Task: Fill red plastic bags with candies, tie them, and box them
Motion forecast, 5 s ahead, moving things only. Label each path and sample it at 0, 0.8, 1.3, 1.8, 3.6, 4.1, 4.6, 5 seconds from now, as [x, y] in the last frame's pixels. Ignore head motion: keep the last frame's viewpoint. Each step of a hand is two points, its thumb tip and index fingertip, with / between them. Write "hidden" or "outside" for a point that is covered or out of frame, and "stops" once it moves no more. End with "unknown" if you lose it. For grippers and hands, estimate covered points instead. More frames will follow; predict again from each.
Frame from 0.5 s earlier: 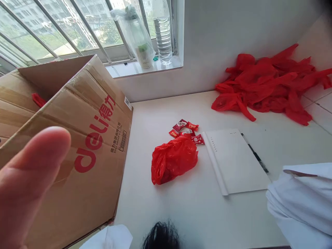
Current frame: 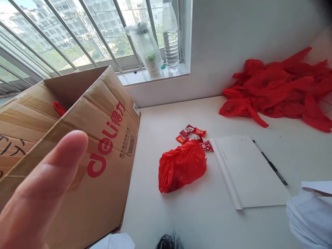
red plastic bag of candies: [182, 167] [182, 171] [179, 163] [183, 167] [182, 179] [187, 190] [187, 181] [190, 176]

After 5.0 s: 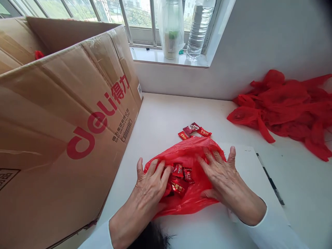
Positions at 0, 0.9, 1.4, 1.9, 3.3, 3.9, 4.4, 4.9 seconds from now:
dark red and gold candy: hidden hidden [194, 167] [194, 169] [202, 170] [204, 152] [164, 131] [164, 131]
left hand: [167, 193]/[171, 169] [161, 192]/[168, 165] [164, 189]/[173, 178] [156, 186]/[165, 179] [161, 172]/[168, 162] [148, 164]/[157, 154] [150, 165]/[157, 158] [147, 170]/[158, 159]
right hand: [200, 191]/[196, 157] [197, 174]/[189, 169] [200, 161]/[192, 161] [197, 163]/[190, 165] [206, 171]/[204, 170] [208, 155]/[205, 149] [173, 128]/[171, 124] [184, 138]/[181, 131]

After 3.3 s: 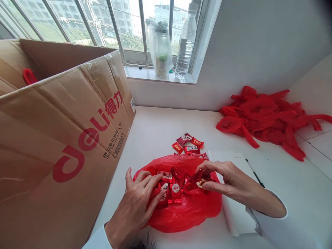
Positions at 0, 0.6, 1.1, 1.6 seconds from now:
dark red and gold candy: [199, 181] [199, 163] [159, 144] [159, 144]
left hand: [157, 189]/[165, 177] [144, 181]/[153, 169] [147, 182]/[154, 173] [144, 188]/[155, 174]
right hand: [203, 183]/[202, 182] [204, 165]/[200, 159] [168, 140]/[166, 136] [180, 150]/[177, 143]

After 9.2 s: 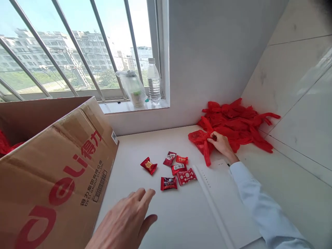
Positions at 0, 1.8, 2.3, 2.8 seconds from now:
red plastic bag with long handles: [202, 142] [179, 208] [166, 222] [166, 214]
right hand: [207, 137]/[210, 138] [177, 214]/[182, 203] [176, 193]/[186, 195] [183, 186]/[183, 185]

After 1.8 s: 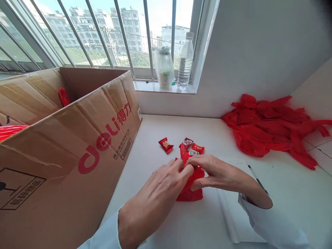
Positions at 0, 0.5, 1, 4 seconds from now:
red plastic bag with long handles: [190, 181] [177, 187] [178, 182] [175, 187]
right hand: [188, 185]/[193, 178] [189, 169]/[199, 173] [197, 165]/[197, 164] [196, 193]/[187, 196]

